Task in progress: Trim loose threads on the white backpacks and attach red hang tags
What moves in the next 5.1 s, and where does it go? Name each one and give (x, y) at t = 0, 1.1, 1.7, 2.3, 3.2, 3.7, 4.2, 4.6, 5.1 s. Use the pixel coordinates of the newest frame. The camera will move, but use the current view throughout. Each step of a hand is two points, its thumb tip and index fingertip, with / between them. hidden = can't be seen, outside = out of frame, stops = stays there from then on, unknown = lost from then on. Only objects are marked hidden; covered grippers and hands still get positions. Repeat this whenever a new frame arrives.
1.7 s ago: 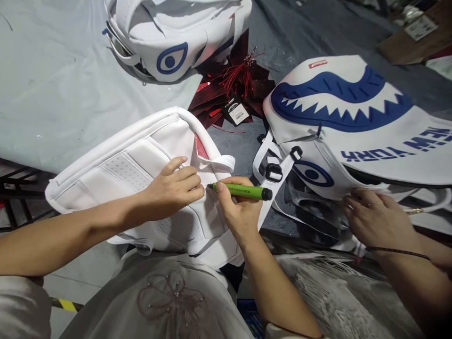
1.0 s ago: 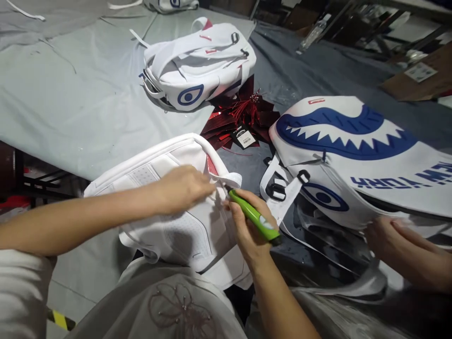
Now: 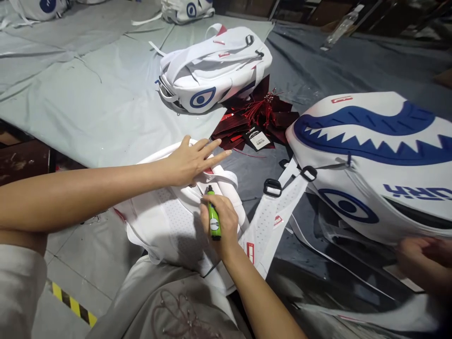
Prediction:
green thread-burning lighter: (213, 215) (224, 197) (207, 196) (208, 197) (184, 93) (438, 69) (316, 148) (233, 202) (202, 189)
white backpack with padded mesh back: (180, 212) (180, 206) (178, 208) (179, 210) (179, 171) (186, 193) (181, 211) (181, 212) (176, 213)
white backpack with blue shark print: (214, 70) (214, 70) (214, 70) (214, 70) (206, 67) outside (274, 103) stops
left hand: (195, 180)/(230, 153) (196, 177)/(220, 149) (197, 172)/(218, 149) (195, 172)/(218, 149) (198, 175)/(213, 159) (190, 171)/(213, 150) (189, 173)/(213, 147) (182, 173)/(208, 139) (181, 166)/(210, 138)
right hand: (206, 206)/(204, 199) (216, 193)/(212, 187) (201, 197)/(195, 189) (201, 196)/(195, 187) (189, 88)/(189, 88) (364, 32)/(358, 44) unknown

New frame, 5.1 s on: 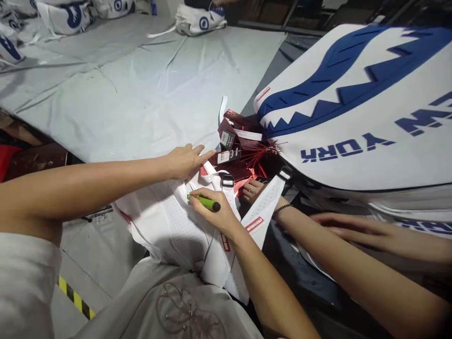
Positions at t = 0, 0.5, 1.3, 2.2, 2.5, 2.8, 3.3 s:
green thread-burning lighter: (205, 202) (190, 214) (182, 178) (187, 191) (177, 191) stops
white backpack with padded mesh back: (180, 221) (170, 229) (170, 228) (171, 217) (166, 217) (164, 218) (162, 215)
left hand: (186, 177)/(215, 151) (171, 183)/(199, 157) (165, 186)/(177, 155) (166, 176)/(180, 152) stops
right hand: (192, 201)/(188, 202) (178, 211)/(176, 216) (180, 181)/(178, 171) (178, 191)/(177, 185) (170, 191)/(166, 185) stops

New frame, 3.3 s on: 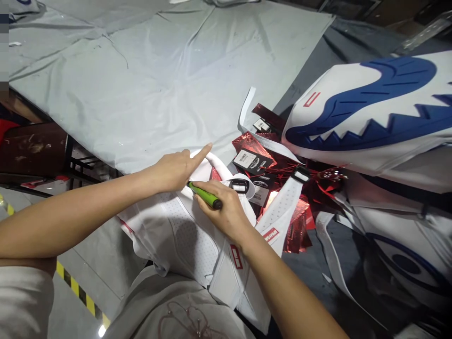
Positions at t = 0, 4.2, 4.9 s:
green thread-burning lighter: (206, 196) outside (270, 258)
white backpack with padded mesh back: (185, 226) hidden (179, 255)
small black card tag: hidden (434, 309) (216, 228)
right hand: (200, 197)/(192, 188) (448, 329)/(427, 317) (239, 244)/(233, 225)

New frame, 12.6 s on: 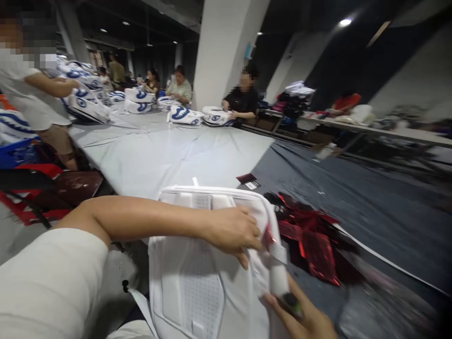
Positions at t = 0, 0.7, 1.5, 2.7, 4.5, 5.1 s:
green thread-burning lighter: (291, 304) (300, 314) (252, 269) (240, 240) (231, 291) outside
white backpack with padded mesh back: (212, 264) (213, 262) (210, 248) (205, 252) (209, 269) (234, 318)
left hand: (256, 265)/(248, 244) (258, 271)/(251, 261) (244, 250)/(243, 250) (225, 188)/(218, 194) (230, 247)/(270, 234) (227, 257)/(245, 226)
right hand: (267, 294)/(270, 269) (289, 300)/(287, 278) (253, 269)/(244, 261) (244, 227)/(242, 233) (223, 283)/(219, 268) outside

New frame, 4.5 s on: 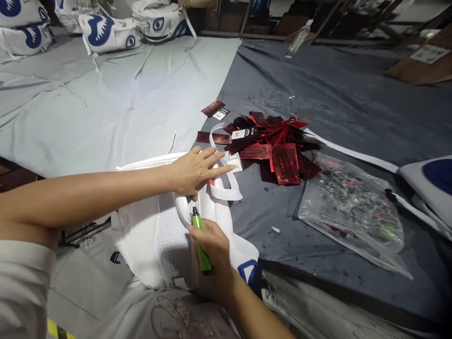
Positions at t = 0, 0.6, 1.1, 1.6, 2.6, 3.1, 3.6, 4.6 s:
green thread-burning lighter: (201, 241) (322, 279) (220, 200) (222, 193) (209, 219) (204, 219) (201, 218) (192, 214)
white backpack with padded mesh back: (180, 226) (206, 264) (202, 255) (200, 240) (189, 232) (188, 232) (188, 234) (206, 245)
left hand: (199, 195)/(235, 167) (189, 215)/(200, 175) (197, 200)/(197, 174) (199, 198)/(211, 169) (197, 194)/(209, 171) (192, 191)/(205, 170) (193, 191)/(204, 170) (167, 189)/(191, 164)
right hand: (194, 235)/(185, 227) (268, 267)/(281, 248) (209, 210)/(213, 185) (211, 203)/(215, 183) (204, 220)/(198, 216) (199, 217)/(196, 211) (196, 216)/(194, 212) (188, 212)/(183, 205)

